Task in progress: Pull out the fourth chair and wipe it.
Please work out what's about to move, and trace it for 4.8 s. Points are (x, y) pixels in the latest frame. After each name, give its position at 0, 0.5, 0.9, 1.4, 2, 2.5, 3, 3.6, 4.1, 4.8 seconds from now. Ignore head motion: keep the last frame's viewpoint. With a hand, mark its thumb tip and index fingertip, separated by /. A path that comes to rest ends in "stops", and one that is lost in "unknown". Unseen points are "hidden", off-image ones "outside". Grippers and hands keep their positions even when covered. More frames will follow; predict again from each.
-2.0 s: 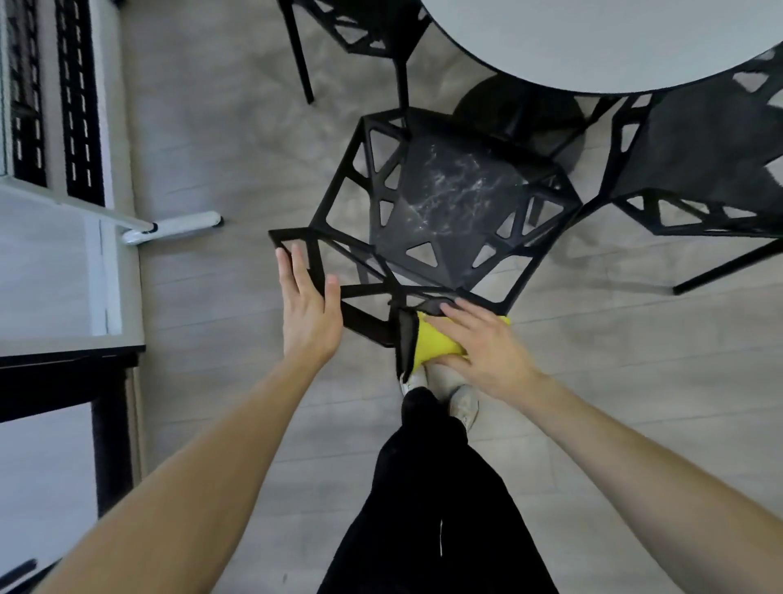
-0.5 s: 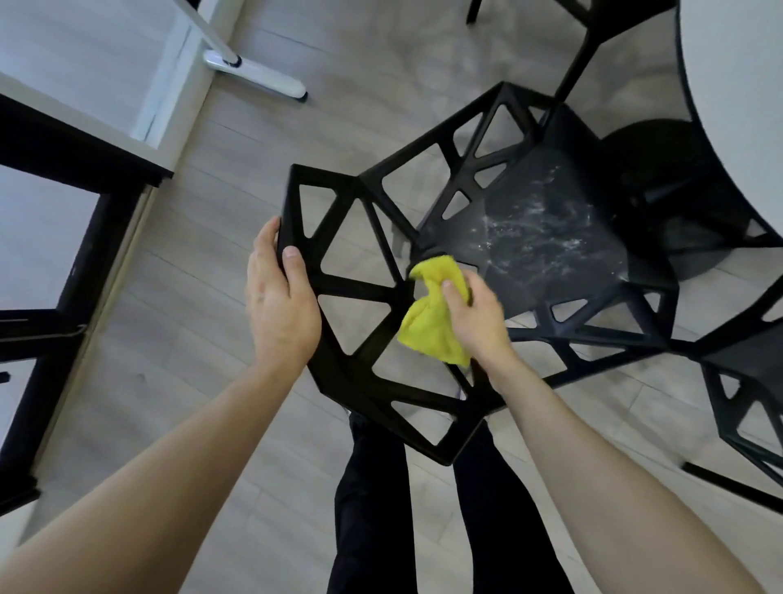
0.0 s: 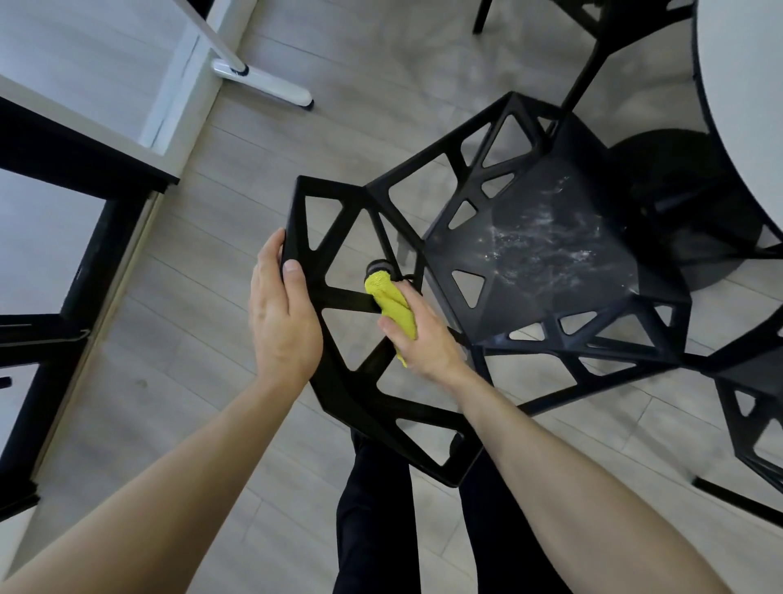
black lattice chair with dusty seat: (489, 267) (489, 265) (487, 265) (482, 266) (482, 258) (487, 261) (475, 258) (481, 263) stops
yellow and gray cleaning cloth: (393, 304) (342, 310) (339, 315) (337, 238) (383, 194) (330, 180) (289, 236) (295, 289) (311, 276) (367, 189)
left hand: (287, 262)/(279, 231) (280, 263)/(275, 228) (281, 262)/(282, 230) (284, 263)/(286, 231) (282, 263)/(286, 232) (281, 264)/(284, 231) (275, 272)/(258, 238) (270, 291)/(290, 272) (274, 280)/(297, 266) (267, 276)/(288, 250)
right hand: (382, 317)/(395, 281) (348, 331)/(332, 280) (351, 333)/(326, 283) (328, 255)/(332, 206) (395, 187)/(404, 169) (305, 186)/(331, 153) (288, 261)/(280, 218) (314, 318)/(281, 271) (328, 304)/(297, 250) (359, 198)/(364, 171)

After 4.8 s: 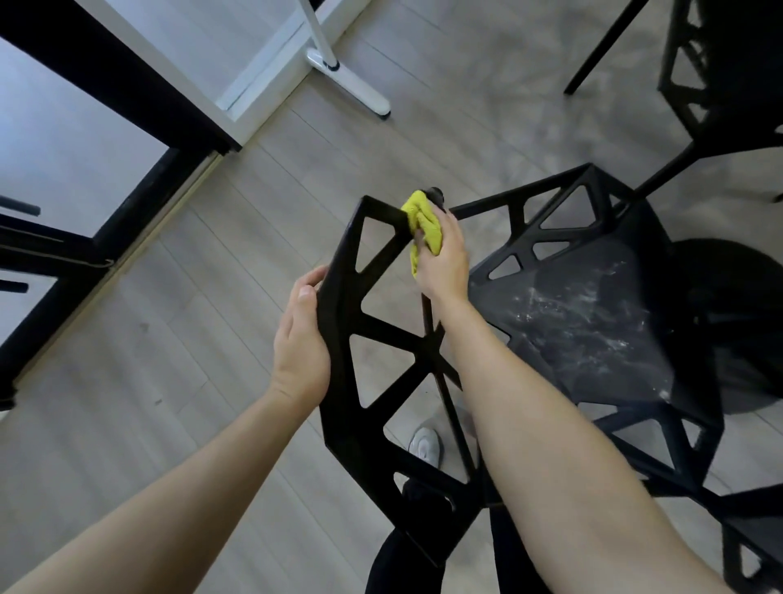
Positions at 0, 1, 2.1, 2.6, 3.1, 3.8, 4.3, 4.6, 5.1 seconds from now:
black lattice chair with dusty seat: (520, 331) (522, 336) (517, 344) (516, 370) (516, 370) (537, 386) (540, 378) stops
yellow and gray cleaning cloth: (423, 223) (396, 356) (354, 288) (308, 293) (306, 345) (499, 557) (463, 476) (483, 509) (489, 484)
left hand: (303, 285)/(332, 265) (304, 290)/(333, 274) (270, 309)/(313, 325) (247, 359)/(318, 351) (256, 360)/(325, 355) (312, 403)/(304, 355) (318, 407)/(303, 356) (316, 411)/(300, 361) (316, 409)/(302, 365)
right hand: (413, 229)/(426, 204) (407, 386)/(382, 335) (357, 299)/(340, 244) (311, 322)/(289, 271) (321, 375)/(290, 331) (498, 534)/(489, 507) (459, 476)/(447, 451) (483, 523)/(464, 496) (486, 478)/(470, 454)

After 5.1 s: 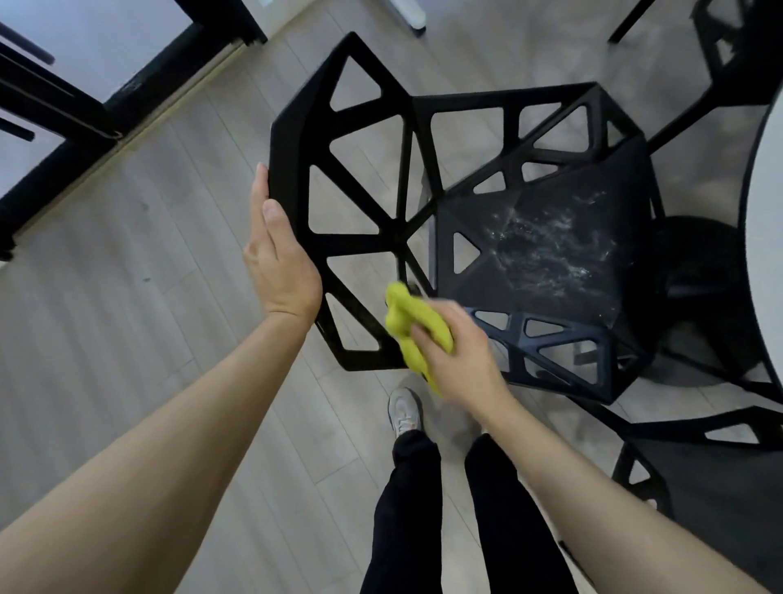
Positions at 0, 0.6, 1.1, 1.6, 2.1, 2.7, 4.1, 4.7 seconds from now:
black lattice chair with dusty seat: (487, 247) (479, 240) (482, 235) (482, 236) (479, 248) (389, 266) (361, 230) (343, 254)
yellow and gray cleaning cloth: (415, 328) (404, 229) (386, 231) (411, 291) (442, 367) (338, 384) (287, 157) (320, 124)
left hand: (268, 209)/(264, 176) (267, 213)/(263, 178) (267, 212)/(262, 178) (273, 216)/(258, 187) (280, 204)/(301, 233) (186, 224)/(212, 270) (194, 83)/(227, 132) (199, 81)/(228, 132)
right hand: (414, 323)/(404, 300) (401, 237)/(399, 208) (388, 238)/(385, 208) (417, 302)/(395, 281) (452, 388)/(441, 352) (334, 397)/(332, 360) (281, 173)/(284, 136) (339, 153)/(332, 106)

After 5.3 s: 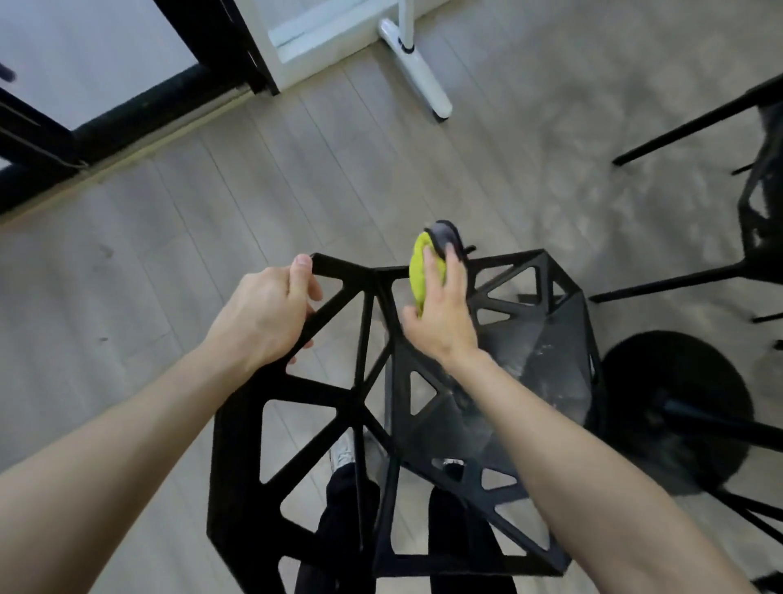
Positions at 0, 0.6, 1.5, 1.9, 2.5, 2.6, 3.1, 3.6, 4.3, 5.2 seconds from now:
black lattice chair with dusty seat: (443, 398) (441, 382) (452, 386) (461, 387) (465, 389) (466, 391) (464, 391) (457, 393) (461, 389) (457, 384)
yellow and gray cleaning cloth: (432, 257) (440, 267) (437, 263) (457, 256) (506, 265) (531, 271) (493, 287) (504, 293) (571, 303) (536, 266)
left hand: (304, 250)/(319, 298) (296, 250)/(292, 309) (425, 269)/(418, 263) (431, 261)/(418, 275) (485, 252)/(471, 270) (485, 252)/(470, 273) (479, 252)/(467, 273) (481, 254)/(470, 271) (483, 251)/(471, 271) (469, 256)/(440, 277)
right hand: (411, 306)/(430, 244) (441, 293)/(434, 246) (437, 292)/(433, 245) (459, 280)/(465, 244) (497, 277)/(525, 244) (527, 290)/(552, 260) (465, 303)/(490, 279) (481, 306)/(508, 285) (537, 306)/(576, 304) (522, 278)/(551, 264)

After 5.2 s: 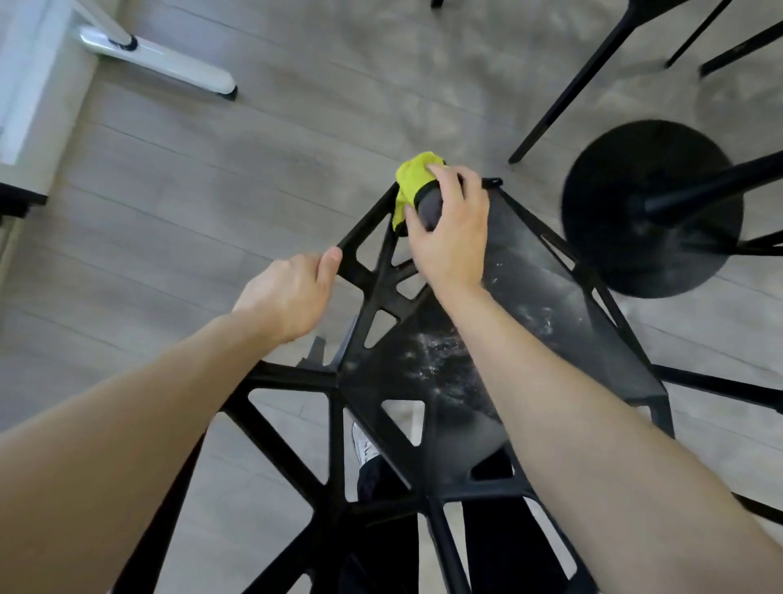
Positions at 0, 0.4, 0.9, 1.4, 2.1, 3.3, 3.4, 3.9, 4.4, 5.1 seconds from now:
black lattice chair with dusty seat: (431, 398) (429, 396) (428, 414) (429, 397) (428, 394) (429, 401) (439, 403) (430, 410) (434, 405) (480, 447)
yellow and gray cleaning cloth: (418, 190) (417, 216) (395, 308) (389, 259) (408, 223) (420, 298) (366, 354) (348, 377) (349, 393) (583, 392)
left hand: (330, 243)/(322, 290) (328, 241)/(323, 291) (319, 244)/(328, 284) (324, 243)/(326, 283) (324, 240)/(323, 291) (328, 240)/(320, 293) (327, 241)/(319, 292) (326, 239)/(320, 292) (330, 242)/(319, 290) (460, 394)/(424, 384)
right hand: (414, 215)/(432, 176) (409, 255)/(417, 209) (391, 349)/(382, 312) (384, 287)/(389, 246) (400, 250)/(411, 211) (413, 306)/(434, 296) (355, 363)/(367, 346) (344, 382)/(348, 370) (349, 412)/(342, 389) (580, 409)/(572, 369)

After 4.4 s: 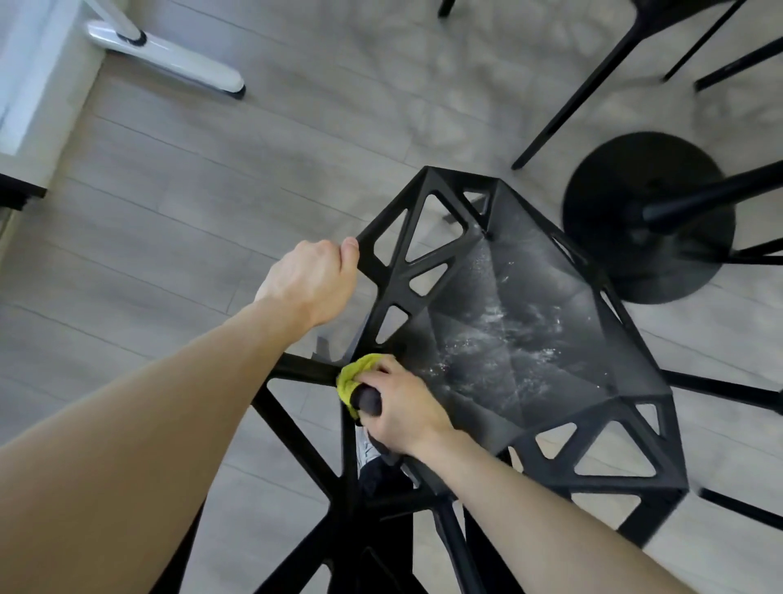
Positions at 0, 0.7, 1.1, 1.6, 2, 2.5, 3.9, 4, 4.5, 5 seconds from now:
black lattice chair with dusty seat: (450, 398) (495, 440) (471, 431) (365, 489) (358, 488) (358, 488) (358, 488) (358, 488) (358, 488) (346, 482)
yellow and gray cleaning cloth: (361, 387) (596, 386) (633, 479) outside outside (325, 517) (354, 587) (360, 576) (403, 450) (388, 426)
left hand: (349, 233)/(337, 282) (478, 385)/(442, 376) (566, 560)/(563, 580) outside outside/(379, 590) (315, 558)/(269, 546) outside outside (405, 494)/(377, 495) (349, 576)/outside
right hand: (361, 406)/(353, 383) (593, 403)/(586, 363) (640, 496)/(633, 462) outside outside/(397, 569) (305, 526)/(287, 512) (307, 585)/(320, 581) (288, 586)/(296, 581) (419, 408)/(425, 395) (353, 454)/(335, 444)

